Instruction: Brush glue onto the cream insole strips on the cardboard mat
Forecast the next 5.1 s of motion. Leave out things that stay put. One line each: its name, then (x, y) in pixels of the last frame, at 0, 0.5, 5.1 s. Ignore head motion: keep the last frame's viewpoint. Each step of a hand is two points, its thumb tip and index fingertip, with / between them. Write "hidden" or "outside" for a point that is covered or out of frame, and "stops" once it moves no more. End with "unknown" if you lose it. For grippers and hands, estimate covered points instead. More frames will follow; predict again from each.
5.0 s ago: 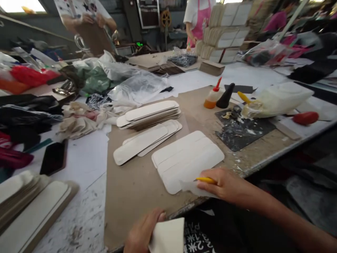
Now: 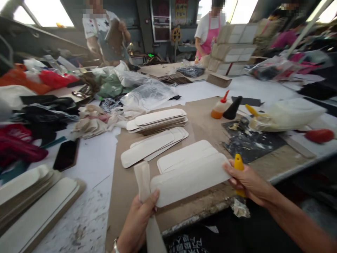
yellow-handled glue brush: (240, 184) (208, 135) (226, 161)
bunch of thin white fabric strips: (147, 204) (125, 156) (153, 209)
thin white fabric strip: (191, 180) (167, 136) (160, 128)
cream insole strip: (191, 180) (166, 134) (160, 128)
left hand: (160, 190)/(156, 200) (132, 139)/(133, 149) (159, 204)/(170, 191)
right hand: (222, 164)/(228, 171) (194, 119)/(202, 125) (231, 160)/(230, 159)

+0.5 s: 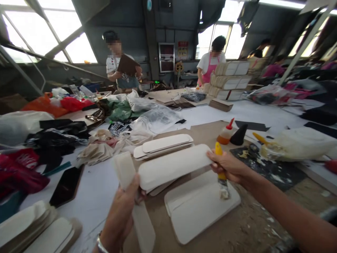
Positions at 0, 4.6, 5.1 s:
yellow-handled glue brush: (221, 171) (248, 209) (211, 235)
bunch of thin white fabric strips: (134, 197) outside outside
thin white fabric strip: (175, 166) (167, 156) (167, 156)
cream insole strip: (175, 166) (167, 156) (167, 156)
left hand: (142, 176)/(142, 185) outside/(182, 244) outside/(181, 244)
right hand: (204, 152)/(212, 158) (255, 210)/(251, 205) (211, 237)/(208, 231)

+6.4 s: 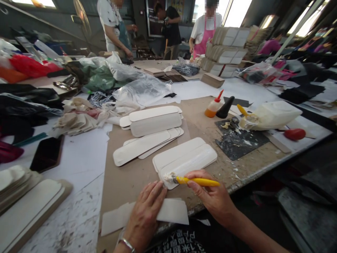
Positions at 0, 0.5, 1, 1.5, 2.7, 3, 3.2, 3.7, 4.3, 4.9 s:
yellow-handled glue brush: (192, 181) (221, 158) (244, 152) (220, 151) (244, 181) (210, 183) (195, 178) (197, 164) (203, 163) (230, 151)
bunch of thin white fabric strips: (147, 214) (153, 214) (165, 208) (152, 189) (132, 208) (136, 217) (139, 223) (146, 238) (159, 216) (162, 214)
cream insole strip: (190, 166) (190, 166) (190, 166) (192, 169) (193, 186) (148, 204) (139, 202) (116, 197) stops
left hand: (149, 206)/(167, 189) (151, 204)/(166, 189) (154, 204)/(166, 188) (161, 177)/(160, 178) (148, 194)/(146, 192) unknown
right hand: (191, 182)/(187, 179) (220, 159)/(217, 157) (242, 150)/(239, 152) (219, 153)/(218, 157) (219, 161)/(224, 166) (188, 165)/(194, 172) (174, 156)/(177, 166) (199, 153)/(196, 161) (202, 158)/(202, 161) (228, 149)/(227, 150)

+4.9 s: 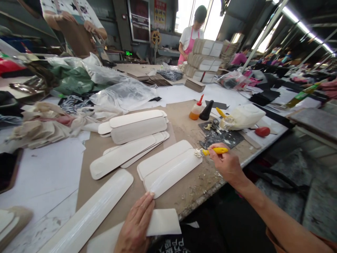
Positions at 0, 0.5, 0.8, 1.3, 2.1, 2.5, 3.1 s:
yellow-handled glue brush: (212, 151) (216, 170) (204, 148) (201, 154) (220, 166) (231, 178) (213, 159)
bunch of thin white fabric strips: (147, 226) (154, 223) (146, 209) (135, 191) (138, 203) (140, 222) (139, 218)
cream insole strip: (173, 173) (173, 173) (173, 173) (170, 172) (173, 171) (184, 190) (181, 190)
right hand: (210, 149)/(209, 150) (213, 168)/(210, 169) (208, 155)/(205, 156) (203, 156)/(199, 158) (201, 152)/(205, 156) (209, 164)/(215, 167) (215, 147)/(209, 155)

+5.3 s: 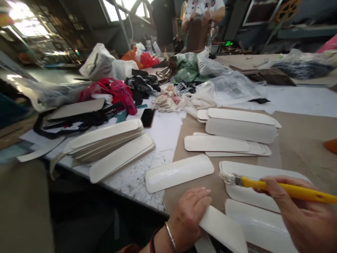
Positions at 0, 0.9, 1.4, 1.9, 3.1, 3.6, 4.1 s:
yellow-handled glue brush: (274, 188) (202, 168) (234, 166) (333, 186) (290, 178) outside outside
bunch of thin white fabric strips: (221, 228) (151, 217) hidden hidden (238, 207) stops
left hand: (200, 211)/(213, 201) (142, 215)/(148, 199) unknown
right hand: (254, 179)/(256, 179) (198, 165)/(200, 165) (232, 162)/(230, 164) (332, 177)/(329, 181) (294, 168)/(293, 174) outside outside

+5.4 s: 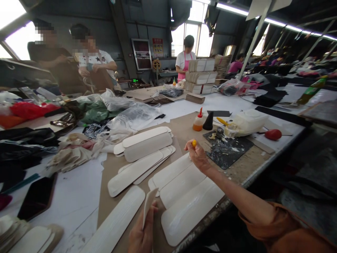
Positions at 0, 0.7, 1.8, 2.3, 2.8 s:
yellow-handled glue brush: (194, 145) (169, 190) (205, 189) outside (184, 211)
bunch of thin white fabric strips: (148, 209) (155, 217) (181, 242) outside outside
thin white fabric strip: hidden hidden (191, 206) outside (203, 221)
left hand: (153, 209)/(157, 207) (167, 208)/(175, 218) outside outside outside
right hand: (187, 142)/(187, 148) (155, 204)/(164, 201) (192, 189)/(194, 193) outside (180, 218)/(189, 222)

